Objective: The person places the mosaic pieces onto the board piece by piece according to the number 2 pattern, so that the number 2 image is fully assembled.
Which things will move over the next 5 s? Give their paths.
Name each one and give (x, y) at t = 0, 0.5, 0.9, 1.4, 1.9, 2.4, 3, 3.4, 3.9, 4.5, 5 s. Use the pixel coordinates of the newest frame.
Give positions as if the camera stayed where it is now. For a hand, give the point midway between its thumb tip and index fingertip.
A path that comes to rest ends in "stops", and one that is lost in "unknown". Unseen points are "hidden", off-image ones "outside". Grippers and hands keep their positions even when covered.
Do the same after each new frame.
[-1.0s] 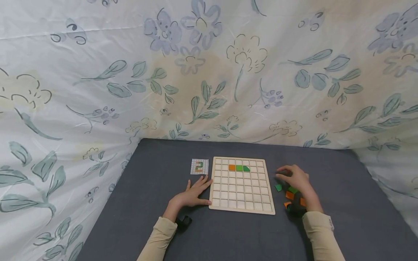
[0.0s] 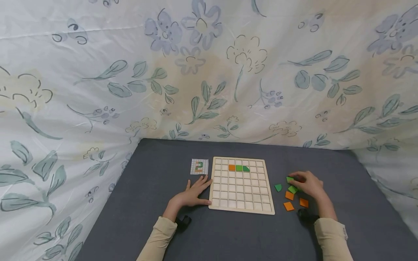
light green square tile: (290, 180) (290, 180) (290, 179) (286, 177) (277, 175) (267, 173) (259, 172) (254, 173) (249, 175) stops
right hand: (291, 179) (295, 182) (295, 181) (291, 179) (282, 176) (272, 174) (263, 173) (258, 174) (253, 175) stops

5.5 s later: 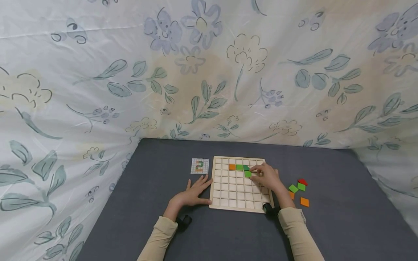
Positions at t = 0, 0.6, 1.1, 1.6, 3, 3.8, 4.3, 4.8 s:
right hand: (251, 175) (251, 175) (251, 174) (251, 175) (258, 176) (270, 178) (277, 180) (281, 186)

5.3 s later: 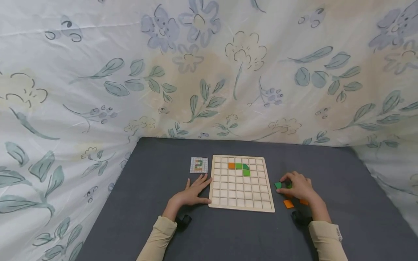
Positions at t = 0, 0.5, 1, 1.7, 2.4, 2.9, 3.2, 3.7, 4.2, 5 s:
dark green quarter-circle tile: (278, 185) (278, 185) (277, 183) (270, 181) (262, 179) (254, 179) (251, 178) (248, 178) stops
right hand: (281, 188) (280, 188) (280, 185) (273, 184) (264, 182) (257, 182) (253, 182) stops

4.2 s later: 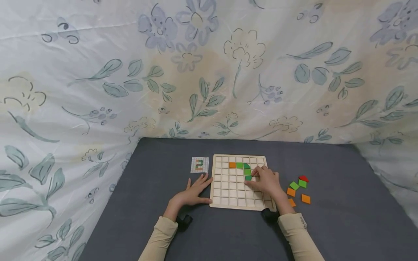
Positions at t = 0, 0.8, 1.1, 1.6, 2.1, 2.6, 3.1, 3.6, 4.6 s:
right hand: (251, 180) (253, 180) (254, 179) (260, 177) (267, 178) (276, 179) (285, 180) (293, 183) (297, 186)

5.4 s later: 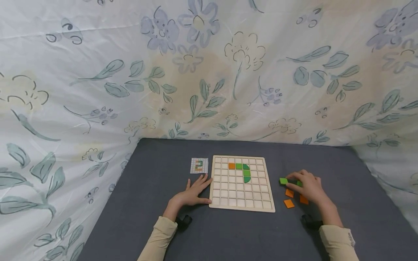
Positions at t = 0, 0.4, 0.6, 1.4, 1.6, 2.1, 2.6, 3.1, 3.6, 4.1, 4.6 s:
light green square tile: (283, 181) (277, 179) (274, 177) (259, 176) (256, 177) (247, 176) (242, 176) (240, 178) stops
right hand: (289, 183) (283, 180) (279, 179) (263, 178) (260, 178) (251, 177) (246, 178) (243, 180) (243, 181) (244, 180) (251, 179)

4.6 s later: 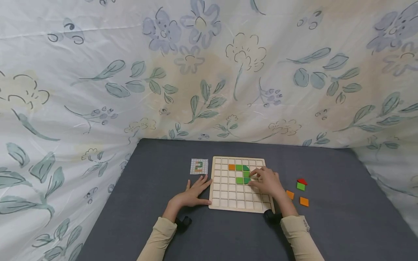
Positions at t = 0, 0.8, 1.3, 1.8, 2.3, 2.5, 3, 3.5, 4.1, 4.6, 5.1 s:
right hand: (251, 181) (267, 179) (278, 180) (288, 181) (298, 182) (301, 182) (307, 183) stops

